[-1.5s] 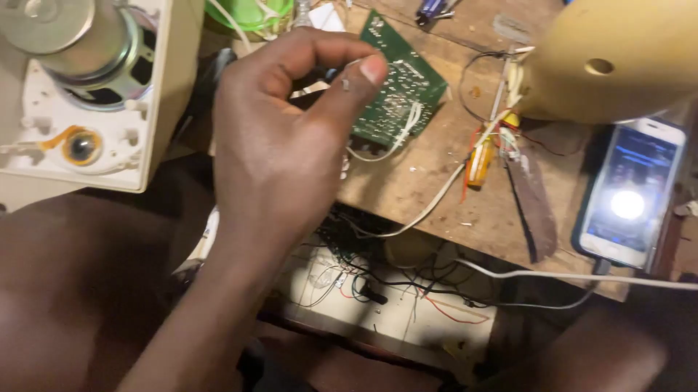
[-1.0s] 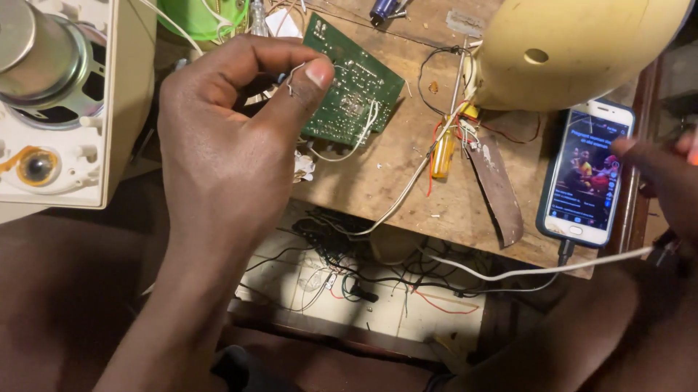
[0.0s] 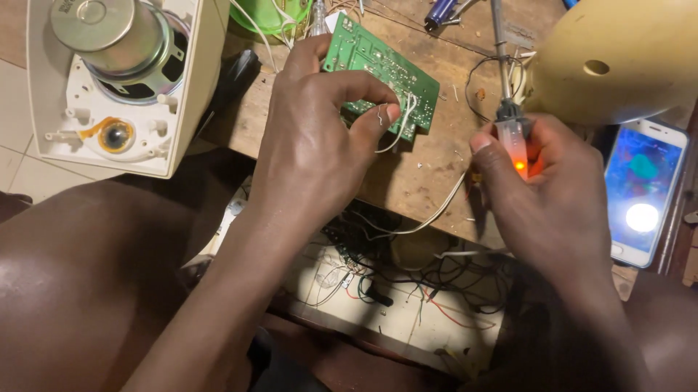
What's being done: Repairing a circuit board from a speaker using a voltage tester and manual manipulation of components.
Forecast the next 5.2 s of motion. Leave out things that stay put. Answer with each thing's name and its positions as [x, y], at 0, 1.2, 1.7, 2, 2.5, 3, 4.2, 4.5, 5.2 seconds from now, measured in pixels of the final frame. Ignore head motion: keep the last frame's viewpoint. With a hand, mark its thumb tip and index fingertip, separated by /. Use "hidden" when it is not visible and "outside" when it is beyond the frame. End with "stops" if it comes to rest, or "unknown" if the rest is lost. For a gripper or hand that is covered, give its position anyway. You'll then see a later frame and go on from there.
green and orange circuit board: [380, 78] [379, 88] [384, 88] [379, 87] [368, 89] [367, 60] [445, 74] [450, 73] [445, 87]
soldering iron with glowing orange handle: [509, 118] [478, 135] [469, 133] [457, 135] [363, 177] stops
left hand: [386, 107]/[393, 103] [343, 74]/[325, 38] [355, 78]/[340, 55] [330, 71]/[325, 46] [266, 84]/[303, 70] [188, 93]/[241, 43] [353, 103]/[362, 95] [374, 103]/[374, 83] [398, 83]/[398, 81]
right hand: [479, 139]/[479, 143] [470, 138]/[501, 101] [457, 140]/[483, 136] [445, 135]/[486, 137] [387, 117]/[419, 70] [346, 117]/outside [391, 130]/[487, 5] [407, 145]/outside [406, 158]/[472, 21]

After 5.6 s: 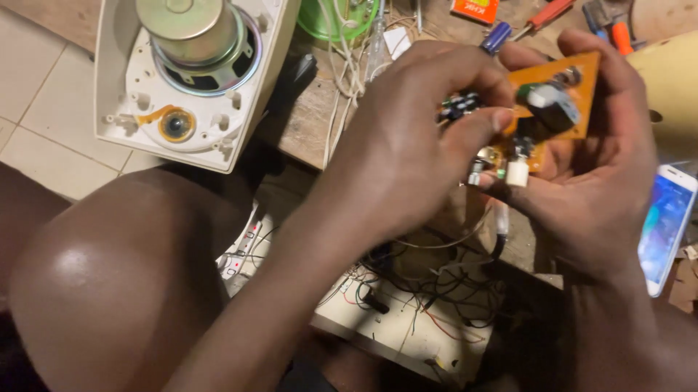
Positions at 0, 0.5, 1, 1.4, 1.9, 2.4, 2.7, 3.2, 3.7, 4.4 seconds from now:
green and orange circuit board: [529, 114] [479, 118] [493, 114] [486, 111] [485, 117] [488, 122] [485, 128] [476, 137] [469, 143] [475, 142]
small bent wire piece: hidden hidden [481, 117] [474, 127] [469, 131] [469, 144] [475, 140] [470, 145] hidden hidden
left hand: [499, 113]/[500, 115] [454, 101]/[467, 101] [475, 117]/[469, 124] [462, 128]/[464, 125] [462, 127]/[458, 130] [457, 143]/[454, 143] [471, 136]/[460, 153] [462, 147]/[452, 153] [455, 135]/[450, 138] [454, 138]/[453, 138]
right hand: [474, 160]/[561, 41] [431, 176]/[509, 99] [500, 151]/[532, 86] [494, 143]/[523, 79] [477, 142]/[516, 91] [472, 139]/[481, 155] [497, 131]/[498, 154] [484, 137]/[484, 156] [489, 141]/[502, 122] [489, 145]/[497, 124]

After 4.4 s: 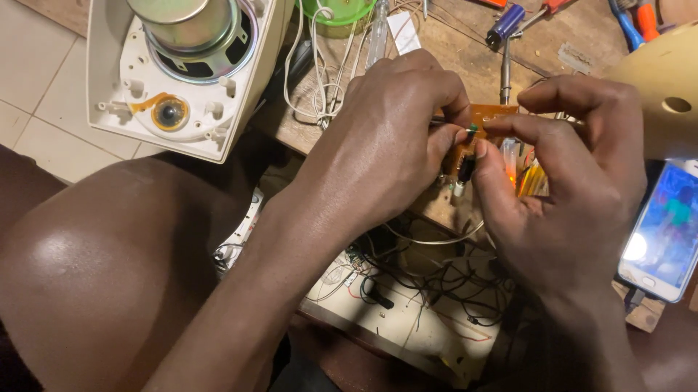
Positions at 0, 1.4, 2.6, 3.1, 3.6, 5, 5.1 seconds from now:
green and orange circuit board: [478, 136] [478, 129] [420, 94] [428, 98] [439, 105] [434, 107] [434, 108]
soldering iron with glowing orange handle: [508, 147] [508, 147] [522, 189] [512, 210] [511, 206] [505, 204] [504, 205]
left hand: [455, 131]/[454, 131] [462, 109]/[415, 151] [355, 45]/[311, 87] [379, 47]/[352, 77] [398, 58]/[382, 76] [392, 63]/[374, 84] [391, 64]/[372, 87]
right hand: [492, 139]/[502, 116] [454, 180]/[469, 158] [516, 217]/[530, 196] [518, 242]/[522, 224] [516, 233]/[522, 215] [507, 232]/[518, 214] [508, 231]/[520, 212]

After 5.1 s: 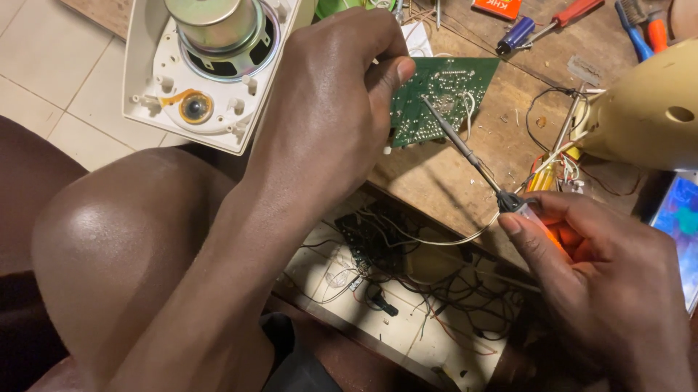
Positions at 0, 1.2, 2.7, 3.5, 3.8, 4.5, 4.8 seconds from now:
right hand: [511, 227]/[524, 210] [515, 221]/[536, 209] [519, 223]/[523, 214] [512, 223]/[518, 221] [510, 220]/[513, 230] [513, 222]/[519, 210] [513, 220]/[517, 210]

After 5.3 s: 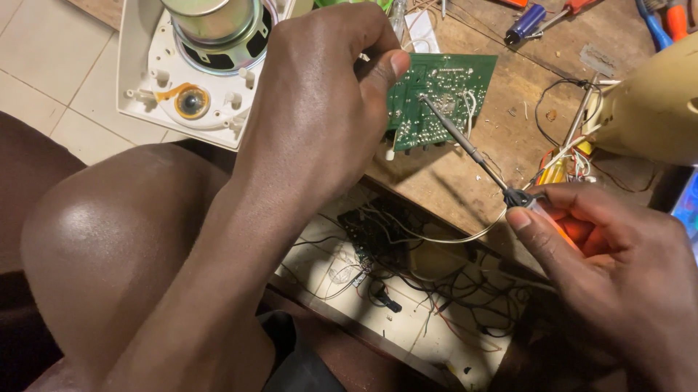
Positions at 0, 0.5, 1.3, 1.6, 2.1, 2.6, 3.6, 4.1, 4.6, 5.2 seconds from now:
soldering iron with glowing orange handle: [516, 198] [513, 199] [515, 197] [517, 196] [518, 194] [515, 196] [516, 194] [520, 195] [534, 189] [544, 172]
left hand: [401, 56]/[387, 76] [400, 55]/[380, 80] [399, 51]/[379, 78] [399, 52]/[376, 78] [401, 52]/[377, 79] [403, 52]/[378, 79] [399, 53]/[381, 84] [396, 53]/[378, 78] [374, 42]/[368, 56] [407, 49]/[396, 74]
right hand: [517, 220]/[523, 207] [514, 220]/[529, 196] [518, 218]/[540, 191] [519, 218]/[539, 191] [520, 213]/[538, 190] [519, 215]/[537, 191] [519, 211]/[541, 190] [522, 215]/[539, 192] [534, 207]/[528, 208] [490, 203]/[509, 187]

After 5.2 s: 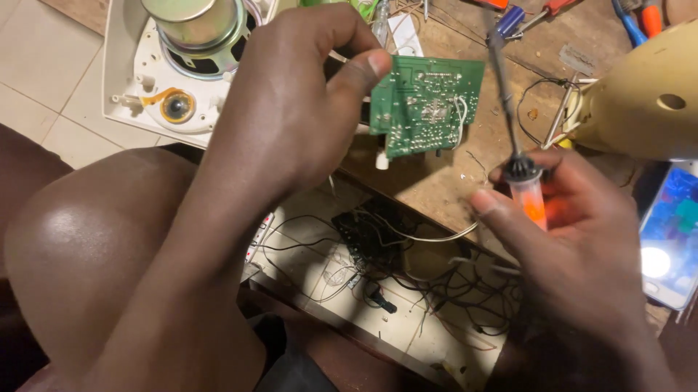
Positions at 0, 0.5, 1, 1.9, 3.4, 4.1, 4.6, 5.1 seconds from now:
green and orange circuit board: [425, 107] [457, 108] [508, 95] [530, 90] [528, 93] [532, 91] [519, 93] [519, 88]
soldering iron with glowing orange handle: [521, 169] [549, 112] [625, 104] [609, 145] [607, 145] [613, 145] [619, 122] [621, 114]
left hand: [382, 52]/[373, 76] [445, 58]/[441, 107] [472, 114]/[481, 86] [498, 96]/[514, 88] [488, 103]/[480, 70] [482, 96]/[484, 75] [467, 93]/[480, 58] [470, 93]/[486, 69]
right hand: [470, 201]/[489, 185] [465, 141]/[526, 106] [529, 121]/[577, 102] [538, 120]/[533, 99] [526, 112]/[531, 96] [532, 120]/[525, 104] [529, 114]/[541, 99] [524, 111]/[538, 94]

